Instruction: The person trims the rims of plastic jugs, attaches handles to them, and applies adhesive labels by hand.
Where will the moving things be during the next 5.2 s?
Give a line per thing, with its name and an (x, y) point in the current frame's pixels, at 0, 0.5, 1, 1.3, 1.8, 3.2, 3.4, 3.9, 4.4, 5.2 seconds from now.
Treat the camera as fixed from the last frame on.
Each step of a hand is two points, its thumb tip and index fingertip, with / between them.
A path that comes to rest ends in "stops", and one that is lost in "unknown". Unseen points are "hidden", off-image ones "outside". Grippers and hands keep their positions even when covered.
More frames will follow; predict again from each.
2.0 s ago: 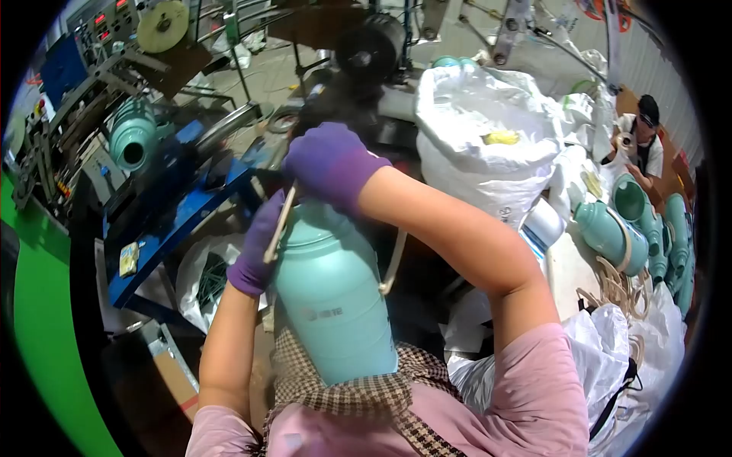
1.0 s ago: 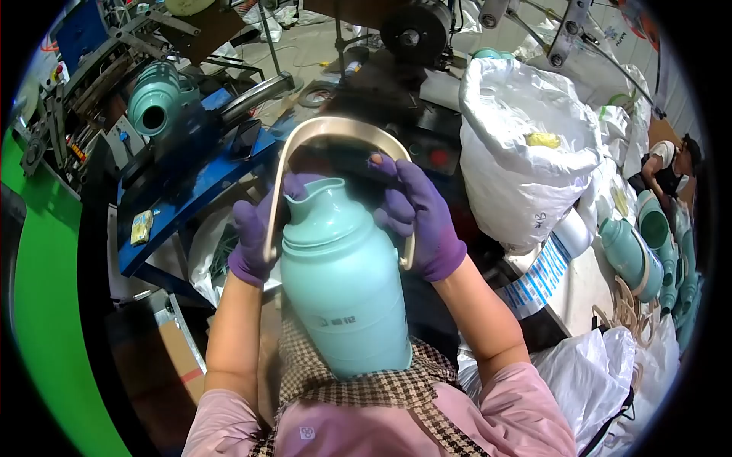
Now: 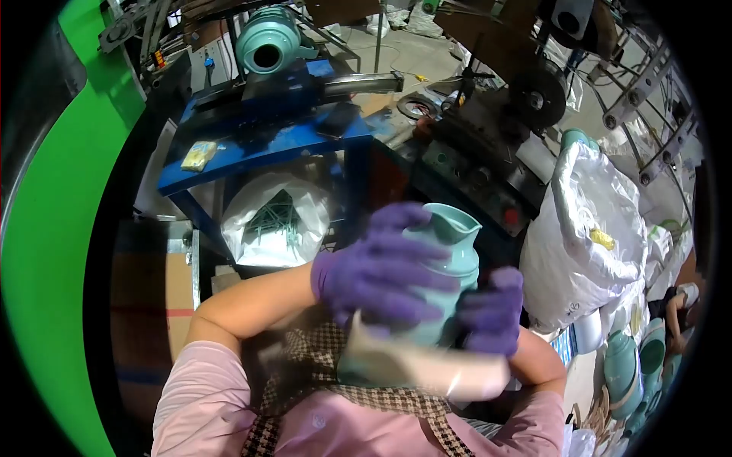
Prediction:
teal plastic jug: (414, 299) (409, 294) (618, 361) (650, 330) (650, 307) stops
beige plastic handle: (429, 371) (400, 389) (610, 390) (665, 333) hidden hidden hidden hidden hidden hidden
teal plastic jug: (270, 41) (270, 41) (270, 41) (270, 41) (270, 41) (549, 114) (552, 94) (540, 104) (547, 91) (536, 95)
left hand: (399, 319)/(435, 289) (377, 304)/(404, 293) (393, 315)/(399, 305) (426, 345)/(439, 339) (343, 274)/(345, 267) (530, 138)/(507, 111) (549, 104)/(539, 87) (554, 109)/(533, 79) (546, 106)/(527, 80) (257, 291)/(262, 290)
right hand: (462, 327)/(473, 319) (479, 232)/(470, 220) (581, 405)/(586, 391) (629, 365)/(631, 353) (589, 408)/(589, 347) (410, 343)/(404, 331) (422, 340)/(418, 331) (411, 341)/(405, 333) (413, 342)/(407, 332) (425, 336)/(421, 326)

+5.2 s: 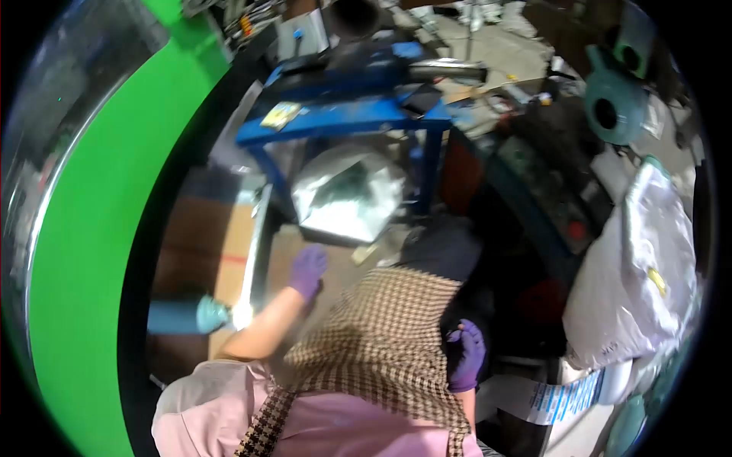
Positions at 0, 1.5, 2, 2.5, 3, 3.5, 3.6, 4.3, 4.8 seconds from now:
teal plastic jug: (185, 316) (215, 246) (379, 259) (396, 211) (375, 201) (388, 244) (394, 242) (381, 227) (382, 230)
white plastic ring: hidden hidden hidden hidden hidden (630, 255) (514, 275) hidden hidden
left hand: (313, 251)/(318, 252) (234, 255)/(221, 228) (399, 297)/(407, 254) (386, 237)/(381, 198) (354, 227)/(337, 185) (389, 273)/(385, 224) (397, 279)/(399, 226) (404, 277)/(427, 246) (406, 288)/(432, 253)
right hand: (463, 334)/(462, 324) (461, 325)/(476, 308) (384, 318)/(384, 283) (423, 324)/(436, 286) (658, 252)/(660, 243) (621, 266)/(625, 260) (504, 303)/(511, 277) (404, 296)/(402, 278) (413, 302)/(409, 287)

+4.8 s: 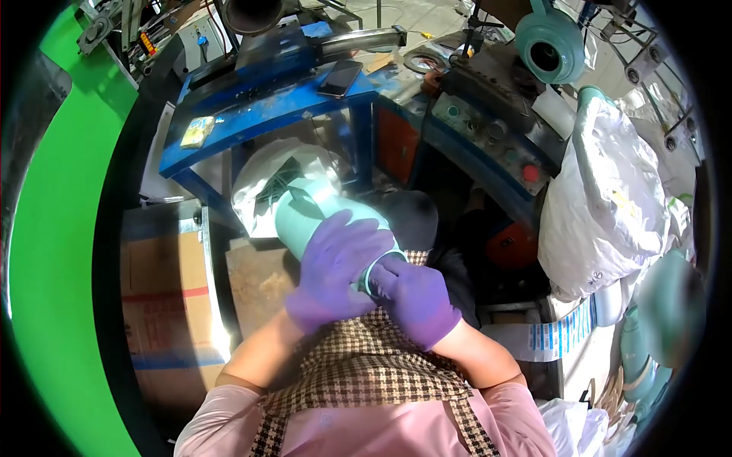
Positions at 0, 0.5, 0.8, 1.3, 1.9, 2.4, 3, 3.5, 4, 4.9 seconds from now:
teal plastic jug: (329, 232) (401, 219) (426, 238) (418, 235) (424, 236) (431, 234) (434, 235) (341, 197) (270, 123) outside
blue and white label: hidden hidden hidden (551, 352) (551, 352) (484, 215) (462, 195) hidden hidden hidden
left hand: (373, 283)/(390, 242) (391, 319)/(401, 300) (383, 351)/(399, 354) (379, 348)/(387, 352) (381, 328)/(408, 334) (395, 325)/(422, 341) (386, 330)/(416, 328) (332, 300)/(316, 272) (228, 215)/(213, 191) (275, 31)/(284, 10)
right hand: (385, 295)/(377, 282) (485, 338)/(499, 321) (541, 362)/(569, 368) (551, 344)/(560, 343) (533, 363)/(544, 356) (500, 220)/(496, 209) (473, 195)/(491, 173) (390, 211)/(389, 197) (382, 245)/(399, 212) (418, 269)/(431, 249)

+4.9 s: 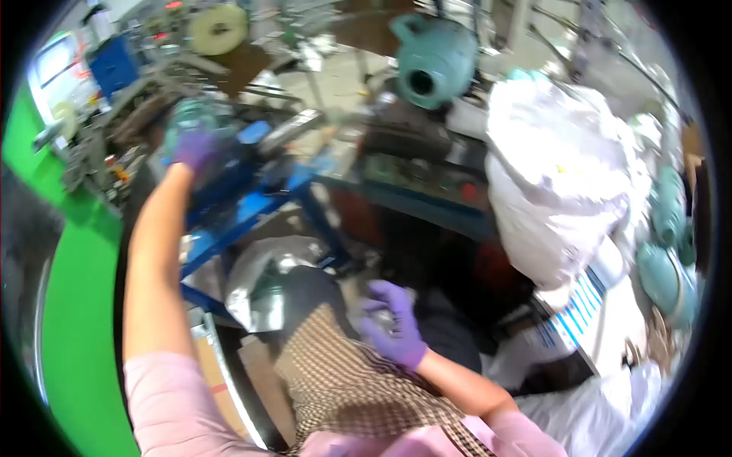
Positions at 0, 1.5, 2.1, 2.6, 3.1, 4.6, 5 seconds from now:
teal plastic jug: (436, 62) (436, 62) (386, 148) (394, 307) (396, 316) (369, 315) (379, 313)
beige plastic handle: hidden hidden hidden (672, 284) (679, 278) (409, 165) (387, 180)
left hand: (212, 153)/(214, 132) (439, 110)/(456, 72) (295, 204)/(282, 157) (351, 212)/(360, 196) (361, 222)/(364, 214) (276, 227)/(350, 227) (319, 240)/(366, 226)
right hand: (366, 321)/(371, 301) (360, 348)/(348, 348) (674, 322)/(672, 334) (655, 297)/(658, 283) (686, 277)/(692, 271) (434, 216)/(414, 206) (426, 223)/(410, 209)

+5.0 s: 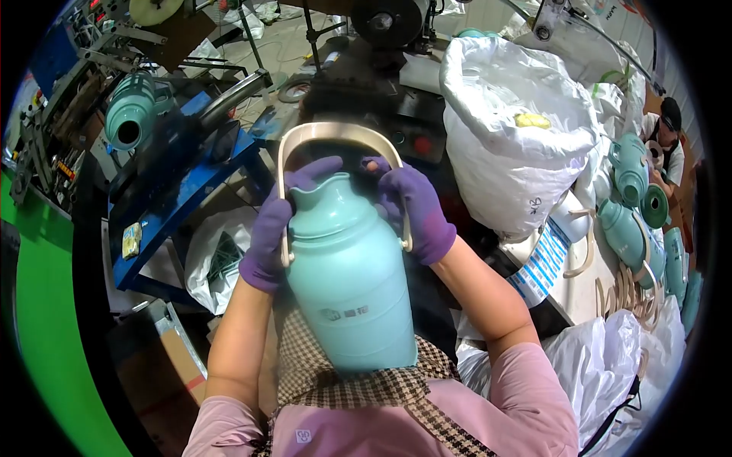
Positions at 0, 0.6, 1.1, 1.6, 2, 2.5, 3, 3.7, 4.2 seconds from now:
teal plastic jug: (349, 278) (271, 291) (379, 288) (668, 232) (667, 227) (682, 229) (682, 229) (682, 229) hidden
teal plastic jug: (134, 112) (134, 112) (134, 112) (137, 97) (123, 153) (352, 77) (390, 9) (387, 17) (387, 17)
beige plastic handle: (340, 130) (370, 300) (401, 376) (672, 254) hidden hidden hidden hidden hidden
left hand: (269, 202)/(319, 183) (320, 279)/(333, 250) (359, 328)/(377, 290) (134, 138)/(139, 105) (124, 211)/(104, 167) (304, 152)/(292, 127) (388, 22)/(369, 13) (290, 219)/(292, 198) (258, 228)/(266, 217)
right hand: (384, 175)/(366, 161) (407, 243)/(411, 218) (469, 192)/(452, 186) (634, 271)/(635, 258) (660, 209)/(656, 198) (464, 267)/(459, 262) (387, 317)/(380, 312) (373, 315)/(369, 293) (374, 313)/(369, 302)

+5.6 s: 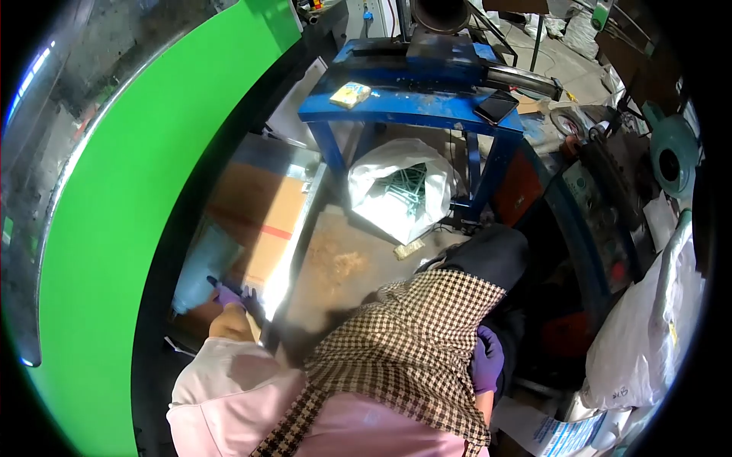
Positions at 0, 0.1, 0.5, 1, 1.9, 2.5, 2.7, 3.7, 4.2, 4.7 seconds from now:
teal plastic jug: (206, 266) (223, 281) (236, 291) (242, 270) (276, 222) (438, 249) (442, 240) (409, 188) (458, 242) (460, 231)
left hand: (211, 278)/(226, 279) (206, 286)/(223, 276) (235, 334)/(219, 328) (218, 299)/(215, 305) (296, 225)/(289, 192) (459, 319)/(473, 273) (458, 292)/(469, 259) (418, 216)/(404, 171) (468, 283)/(478, 236) (472, 282)/(500, 252)
right hand: (478, 340)/(481, 330) (478, 340)/(480, 330) (474, 344)/(478, 333) (471, 342)/(476, 332) (496, 340)/(501, 327) (427, 325)/(443, 299) (435, 324)/(450, 292) unknown

